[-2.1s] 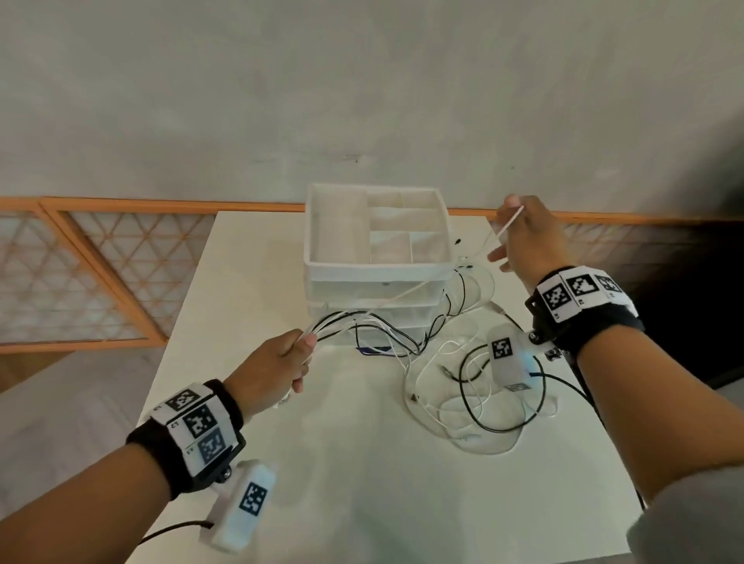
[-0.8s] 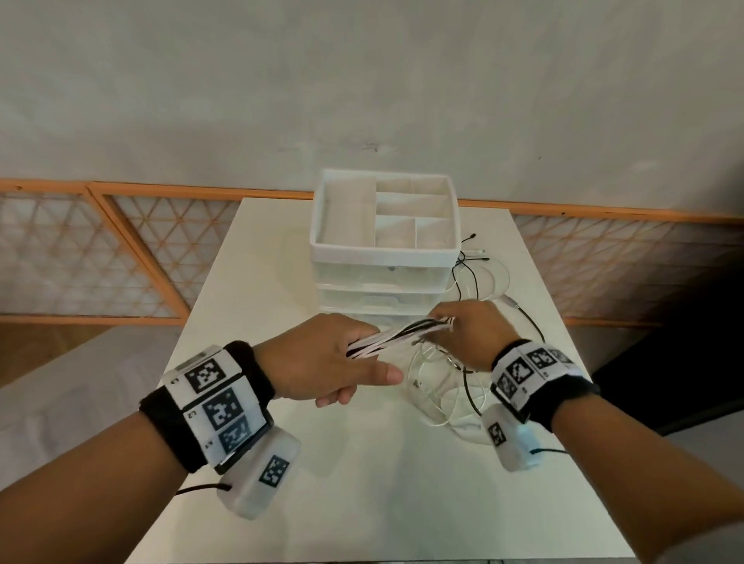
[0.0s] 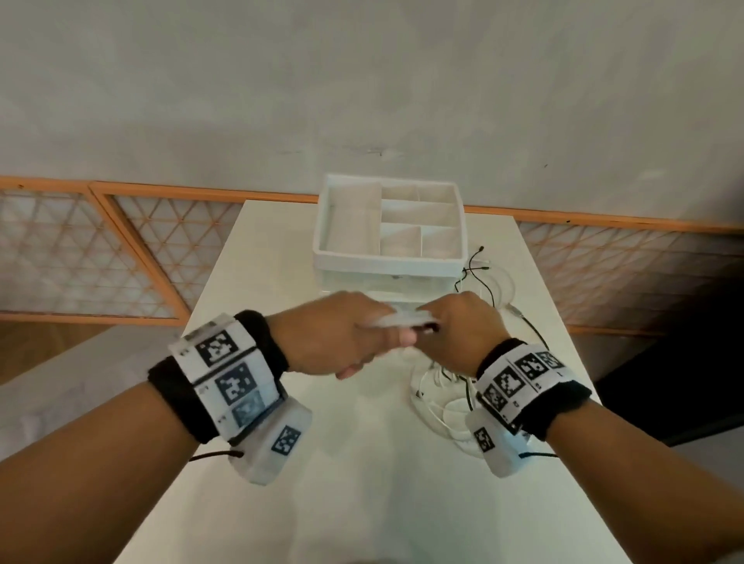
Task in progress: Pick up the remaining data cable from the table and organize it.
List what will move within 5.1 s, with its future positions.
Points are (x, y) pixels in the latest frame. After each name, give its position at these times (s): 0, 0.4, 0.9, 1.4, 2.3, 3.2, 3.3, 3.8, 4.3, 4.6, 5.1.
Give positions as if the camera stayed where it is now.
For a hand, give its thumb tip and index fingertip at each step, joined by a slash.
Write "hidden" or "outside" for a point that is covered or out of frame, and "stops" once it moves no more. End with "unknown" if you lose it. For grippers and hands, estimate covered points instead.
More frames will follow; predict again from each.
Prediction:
bundle of black and white cables: (413, 321) (433, 282) (425, 275) (426, 290) (400, 308) (396, 280) (397, 250) (395, 310) (392, 323) (391, 325) (424, 281)
thick black data cable: (474, 400) (474, 400) (474, 400) (449, 372) (445, 386) (447, 346) (478, 317) (458, 336) (448, 305) (445, 315) hidden
left hand: (419, 331)/(387, 360) (371, 336)/(346, 360) (369, 327)/(361, 350) (373, 307)/(369, 330) (341, 320)/(329, 343) (389, 294)/(384, 299) (372, 257)/(374, 258) (353, 292)/(350, 319) (337, 308)/(324, 330) (336, 319)/(331, 341) (433, 286)/(410, 317)
right hand: (408, 326)/(432, 344) (498, 249)/(503, 252) (471, 360)/(490, 345) (375, 465)/(380, 420) (504, 312)/(505, 303) (439, 309)/(447, 316) (474, 340)/(485, 355) (529, 230)/(500, 265) (535, 190)/(522, 188) (518, 270)/(528, 213) (408, 312)/(406, 280)

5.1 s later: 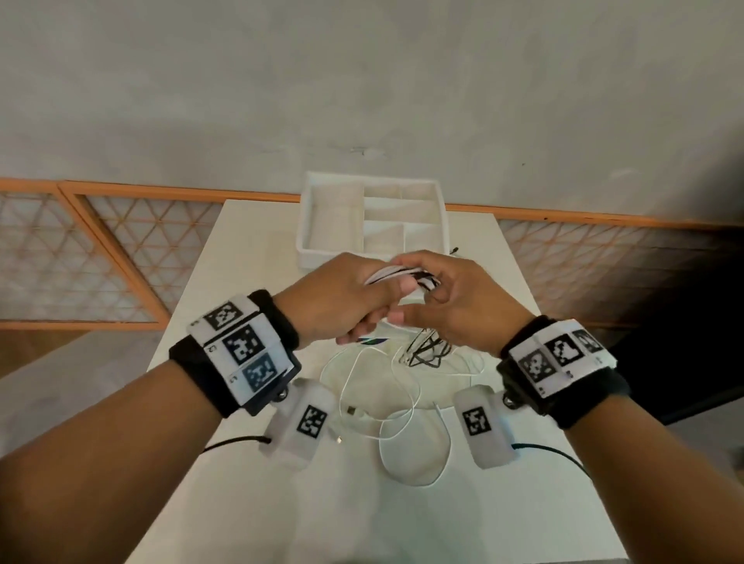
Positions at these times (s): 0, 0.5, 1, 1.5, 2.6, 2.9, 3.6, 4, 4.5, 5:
bundle of black and white cables: (407, 277) (425, 286) (404, 325) (391, 339) (375, 298) (381, 321) (390, 310) (386, 326) (382, 348) (388, 349)
thin white data cable: (378, 390) (378, 390) (378, 390) (378, 409) (401, 326) (464, 322) (433, 219) (408, 225) hidden hidden
left hand: (416, 281)/(393, 312) (383, 333)/(344, 355) (331, 356)/(325, 375) (337, 370)/(336, 383) (331, 291)/(324, 316) (319, 307)/(311, 322) (351, 283)/(348, 306) (325, 310)/(312, 330) (380, 361)/(364, 374) (320, 365)/(311, 386)
right hand: (392, 308)/(389, 276) (487, 274)/(490, 275) (436, 367)/(427, 359) (396, 416)/(388, 413) (451, 351)/(460, 363) (496, 309)/(497, 328) (473, 276)/(466, 286) (475, 213)/(508, 164) (365, 365)/(355, 338) (422, 378)/(436, 338)

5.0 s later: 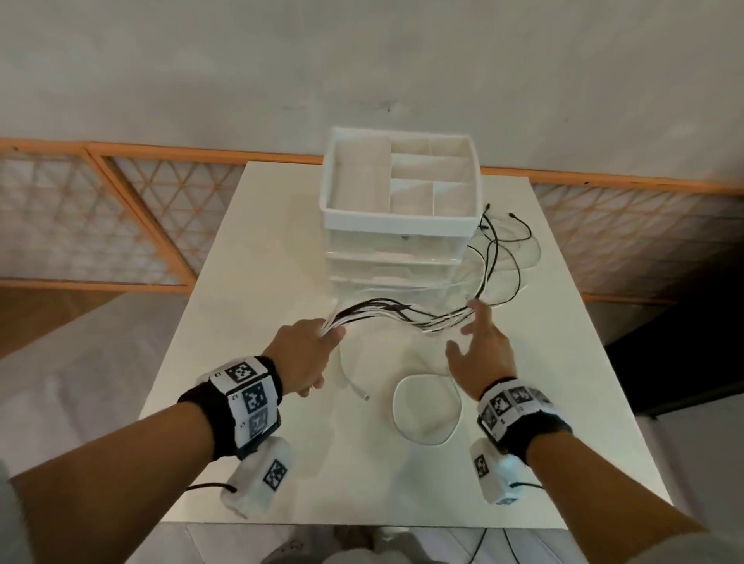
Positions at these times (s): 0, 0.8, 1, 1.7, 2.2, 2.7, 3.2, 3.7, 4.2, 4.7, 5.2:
bundle of black and white cables: (413, 314) (426, 306) (438, 301) (414, 228) (435, 185) (417, 341) (397, 309) (341, 332) (340, 313) (347, 321) (356, 325)
flat white data cable: (418, 377) (458, 373) (476, 372) (437, 371) (497, 273) hidden hidden hidden hidden hidden hidden
left hand: (344, 327)/(335, 348) (369, 311)/(371, 334) (377, 316)/(382, 334) (342, 179)/(331, 215) (327, 229)/(310, 260) (332, 286)/(319, 306) (337, 321)/(314, 339) (333, 337)/(325, 349) (314, 249)/(336, 303) (357, 283)/(349, 322) (352, 304)/(348, 327)
right hand: (447, 345)/(463, 305) (361, 347)/(365, 350) (372, 346)/(374, 338) (480, 327)/(479, 332) (555, 116)/(569, 129) (487, 331)/(478, 293) (445, 335)/(453, 342) (329, 351)/(324, 318) (326, 327)/(330, 311) (325, 319)/(315, 314) (338, 339)/(354, 323)

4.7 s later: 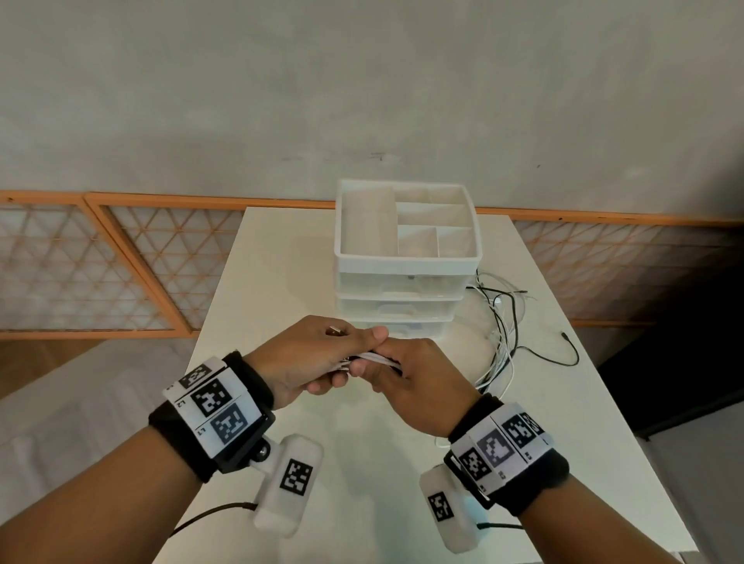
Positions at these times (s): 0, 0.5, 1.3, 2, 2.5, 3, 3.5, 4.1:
bundle of black and white cables: (378, 362) (383, 365) (376, 353) (406, 324) (410, 283) (438, 307) (419, 303) (441, 337)
left hand: (388, 326)/(380, 362) (379, 345)/(374, 366) (335, 322)/(328, 329) (391, 279)/(366, 327) (326, 239)/(316, 269) (365, 281)/(334, 322) (340, 215)/(323, 249) (346, 271)/(315, 305)
right hand: (356, 361)/(344, 356) (368, 379)/(382, 363) (367, 383)/(390, 375) (403, 344)/(414, 332) (491, 290)/(502, 300) (551, 237)/(542, 236) (511, 334)/(500, 327) (497, 263)/(519, 248)

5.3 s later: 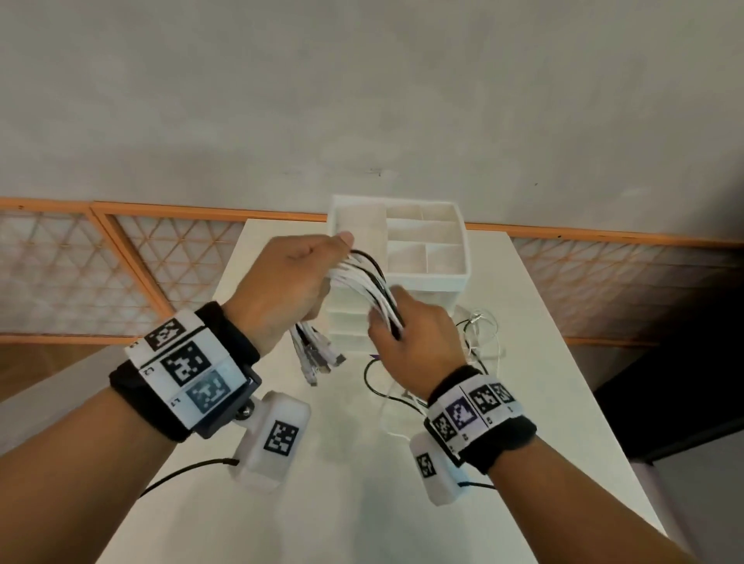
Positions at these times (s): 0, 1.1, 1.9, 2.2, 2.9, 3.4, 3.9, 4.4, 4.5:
bundle of black and white cables: (372, 281) (377, 327) (383, 321) (399, 311) (393, 318) (395, 323) (387, 322) (428, 255) (418, 263)
left hand: (350, 235)/(331, 283) (367, 287)/(343, 318) (386, 325)/(379, 325) (355, 283)/(349, 307) (357, 280)/(323, 331) (337, 293)/(312, 340) (344, 305)/(351, 306) (397, 212)/(368, 268) (386, 213)/(349, 269)
right hand: (370, 315)/(376, 309) (417, 366)/(413, 375) (397, 348)/(399, 355) (473, 354)/(487, 329) (428, 334)/(413, 320) (448, 343)/(440, 345) (422, 317)/(414, 318) (451, 338)/(461, 327) (452, 358)/(470, 367)

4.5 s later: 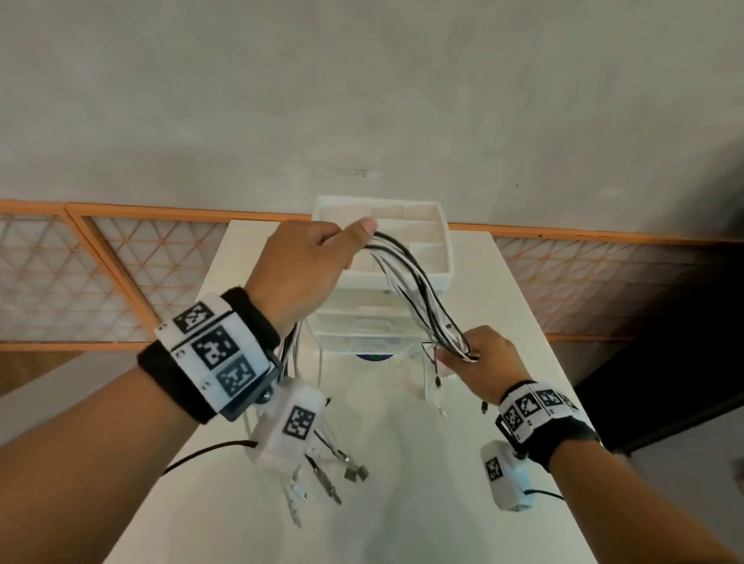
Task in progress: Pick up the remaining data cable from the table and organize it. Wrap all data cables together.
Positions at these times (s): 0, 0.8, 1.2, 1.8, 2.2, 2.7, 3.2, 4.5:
bundle of black and white cables: (401, 262) (387, 263) (392, 275) (371, 272) (358, 256) (348, 246) (368, 257) (354, 250)
left hand: (368, 213)/(333, 268) (325, 235)/(283, 282) (307, 261)/(290, 303) (339, 229)/(317, 273) (357, 223)/(333, 253) (318, 198)/(294, 240) (387, 257)/(343, 283) (325, 213)/(307, 252)
right hand: (436, 356)/(453, 364) (478, 299)/(466, 290) (488, 266)/(477, 280) (445, 357)/(447, 323) (412, 341)/(415, 352) (433, 399)/(443, 352) (389, 286)/(391, 280) (463, 344)/(471, 365)

